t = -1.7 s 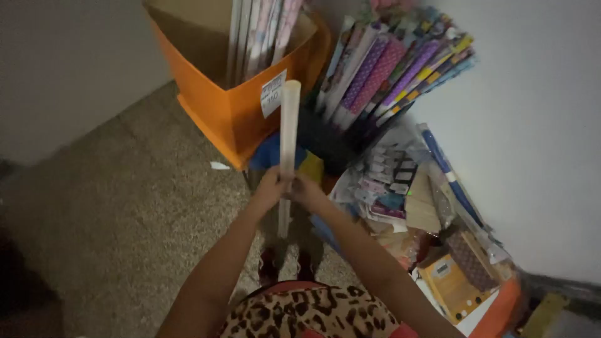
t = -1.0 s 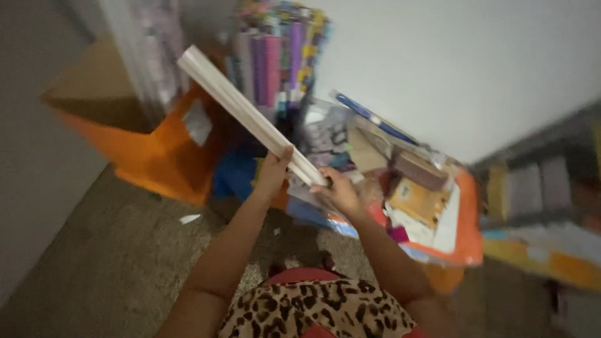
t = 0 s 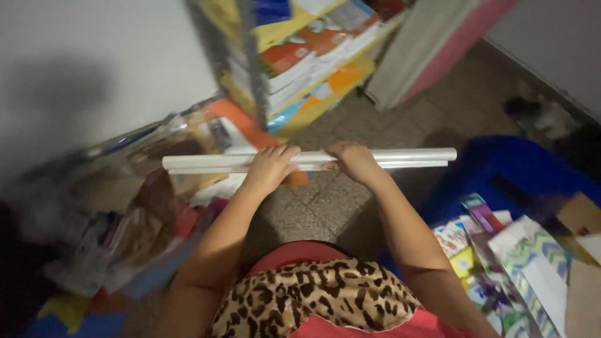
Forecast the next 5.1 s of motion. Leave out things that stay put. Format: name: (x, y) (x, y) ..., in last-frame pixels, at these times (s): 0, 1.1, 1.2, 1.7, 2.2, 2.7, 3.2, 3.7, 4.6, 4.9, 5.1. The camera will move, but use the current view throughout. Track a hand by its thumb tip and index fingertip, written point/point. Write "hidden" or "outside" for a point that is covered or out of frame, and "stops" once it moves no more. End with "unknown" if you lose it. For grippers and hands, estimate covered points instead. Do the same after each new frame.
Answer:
clear cellophane wrapping sheets: (310, 161) (363, 79) (363, 75) (375, 51) (359, 81) (346, 121) (330, 117) (332, 113) (341, 151) (339, 174) (342, 186)
left hand: (295, 169)/(297, 149) (355, 82)/(353, 72) (354, 80)/(352, 69) (374, 52)/(358, 52) (355, 83)/(345, 78) (351, 117)/(326, 145) (339, 120)/(325, 124) (359, 102)/(340, 108) (384, 167)/(369, 175) (398, 206)/(387, 222) (403, 220)/(396, 241)
right hand: (322, 167)/(324, 152) (375, 74)/(374, 67) (374, 69)/(371, 64) (384, 40)/(373, 34) (371, 70)/(356, 66) (366, 104)/(346, 102) (360, 115)/(325, 112) (333, 114)/(312, 118) (322, 134)/(302, 137) (308, 138)/(293, 138) (305, 144)/(292, 142)

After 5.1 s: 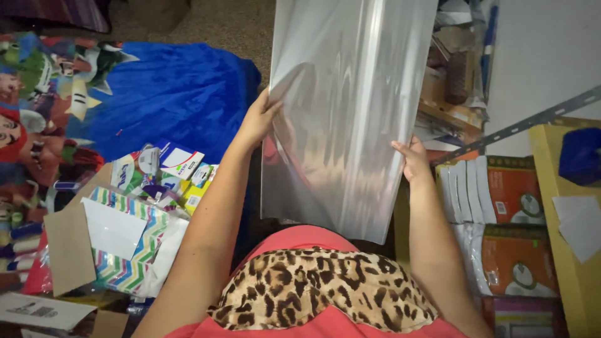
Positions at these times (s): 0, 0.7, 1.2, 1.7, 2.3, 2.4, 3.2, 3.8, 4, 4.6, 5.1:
clear cellophane wrapping sheets: (343, 113) (297, 104) (240, 91) (197, 80) (175, 93) (175, 94) (178, 115) (169, 119) (170, 120) (171, 125) (172, 126)
left hand: (288, 101)/(283, 79) (240, 99)/(232, 80) (176, 99)/(167, 84) (140, 100)/(126, 88) (122, 109)/(108, 99) (122, 108)/(107, 98) (132, 144)/(104, 133) (209, 137)/(199, 126) (237, 142)/(218, 136) (230, 141)/(226, 142) (212, 151)/(208, 149)
right hand: (391, 142)/(400, 134) (356, 123)/(367, 113) (297, 93)/(307, 75) (252, 72)/(256, 54) (230, 89)/(236, 76) (228, 91)/(235, 77) (244, 113)/(248, 108) (238, 134)/(242, 133) stops

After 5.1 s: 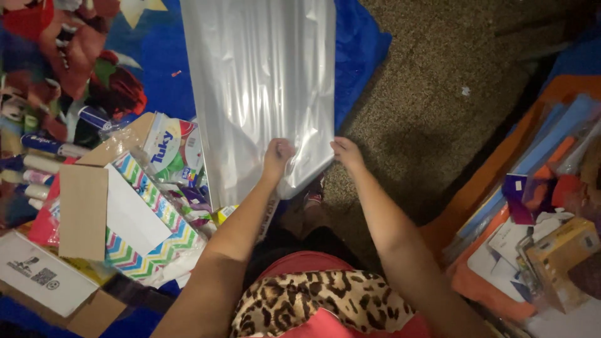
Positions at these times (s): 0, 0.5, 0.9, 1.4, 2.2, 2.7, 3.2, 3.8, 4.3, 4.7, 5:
clear cellophane wrapping sheets: (261, 84) (261, 85) (261, 85) (260, 83) (281, 79) (245, 88) (233, 95) (227, 95) (225, 101) (226, 97) (223, 96)
left hand: (290, 148)/(287, 140) (320, 140)/(304, 135) (312, 136)/(305, 129) (303, 137)/(302, 128) (211, 127)/(216, 114) (121, 144)/(114, 122) (89, 163)/(77, 139) (80, 155)/(71, 140) (207, 141)/(198, 124) (289, 150)/(289, 146) (312, 151)/(304, 145)
right hand: (329, 142)/(332, 137) (318, 143)/(317, 141) (313, 141)/(313, 137) (314, 138)/(318, 135) (366, 118)/(369, 120) (389, 112)/(390, 113) (420, 127)/(421, 125) (385, 150)/(386, 148) (372, 150)/(372, 150) (360, 140)/(364, 144) (358, 138)/(361, 144)

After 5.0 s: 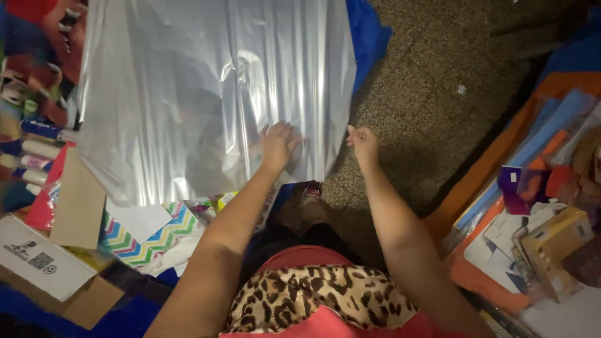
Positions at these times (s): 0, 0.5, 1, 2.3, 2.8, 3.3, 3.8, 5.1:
clear cellophane wrapping sheets: (216, 84) (213, 82) (210, 86) (211, 75) (205, 80) (200, 84) (201, 83) (198, 77)
left hand: (303, 139)/(296, 134) (317, 135)/(313, 126) (325, 143)/(323, 129) (325, 149)/(329, 140) (324, 149)/(329, 142) (331, 176)/(328, 148) (329, 169)/(317, 147) (321, 144)/(320, 142)
right hand: (349, 127)/(352, 134) (347, 124)/(348, 126) (335, 130)/(345, 124) (348, 133)/(349, 132) (334, 141)/(340, 136) (325, 135)/(335, 126) (321, 134)/(332, 124) (318, 136)/(325, 128)

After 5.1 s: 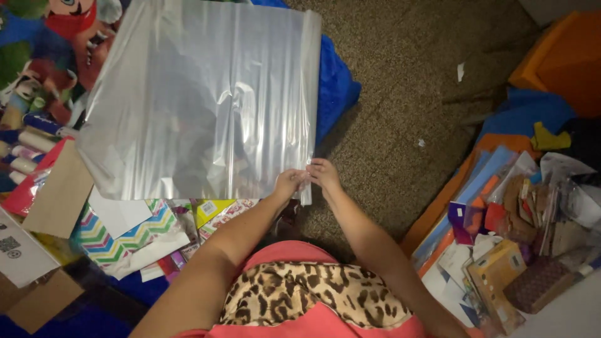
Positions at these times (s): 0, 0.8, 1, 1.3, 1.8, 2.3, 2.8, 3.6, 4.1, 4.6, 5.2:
clear cellophane wrapping sheets: (205, 101) (210, 106) (212, 106) (215, 106) (210, 100) (214, 97) (211, 96) (210, 102) (212, 99) (212, 101) (220, 99)
left hand: (307, 173)/(307, 172) (287, 167)/(290, 170) (282, 167)/(286, 169) (275, 167)/(278, 167) (314, 147)/(313, 137) (312, 143)/(301, 121) (302, 140)/(307, 124) (314, 140)/(300, 146) (306, 142)/(300, 141) (315, 139)/(310, 135) (328, 146)/(321, 147)
right hand: (306, 166)/(312, 160) (334, 170)/(337, 164) (339, 168)/(343, 162) (340, 167)/(333, 162) (318, 169)/(311, 147) (314, 168)/(308, 145) (304, 171)/(300, 150) (303, 173)/(300, 153) (311, 140)/(304, 130) (305, 126)/(312, 129) (317, 117)/(323, 112)

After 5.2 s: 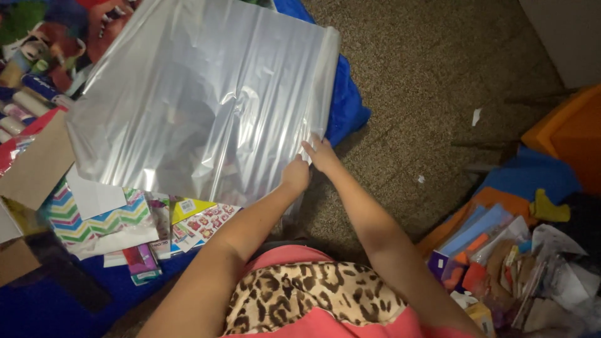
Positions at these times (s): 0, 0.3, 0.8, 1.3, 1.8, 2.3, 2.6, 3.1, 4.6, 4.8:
clear cellophane wrapping sheets: (208, 101) (211, 103) (220, 102) (222, 103) (218, 106) (208, 108) (202, 109) (209, 96) (207, 98) (210, 101)
left hand: (309, 171)/(303, 170) (313, 179)/(308, 175) (322, 185)/(321, 183) (322, 179)/(321, 181) (325, 185)/(331, 181) (279, 173)/(283, 161) (240, 164)/(243, 148) (163, 130)/(165, 109) (145, 127)/(148, 109) (159, 137)/(145, 112)
right hand: (303, 141)/(313, 135) (314, 128)/(328, 113) (345, 115)/(355, 86) (356, 114)/(357, 98) (355, 98)/(358, 92) (323, 84)/(332, 65) (284, 77)/(296, 55) (265, 120)/(273, 103) (236, 150)/(245, 130) (229, 150)/(237, 131)

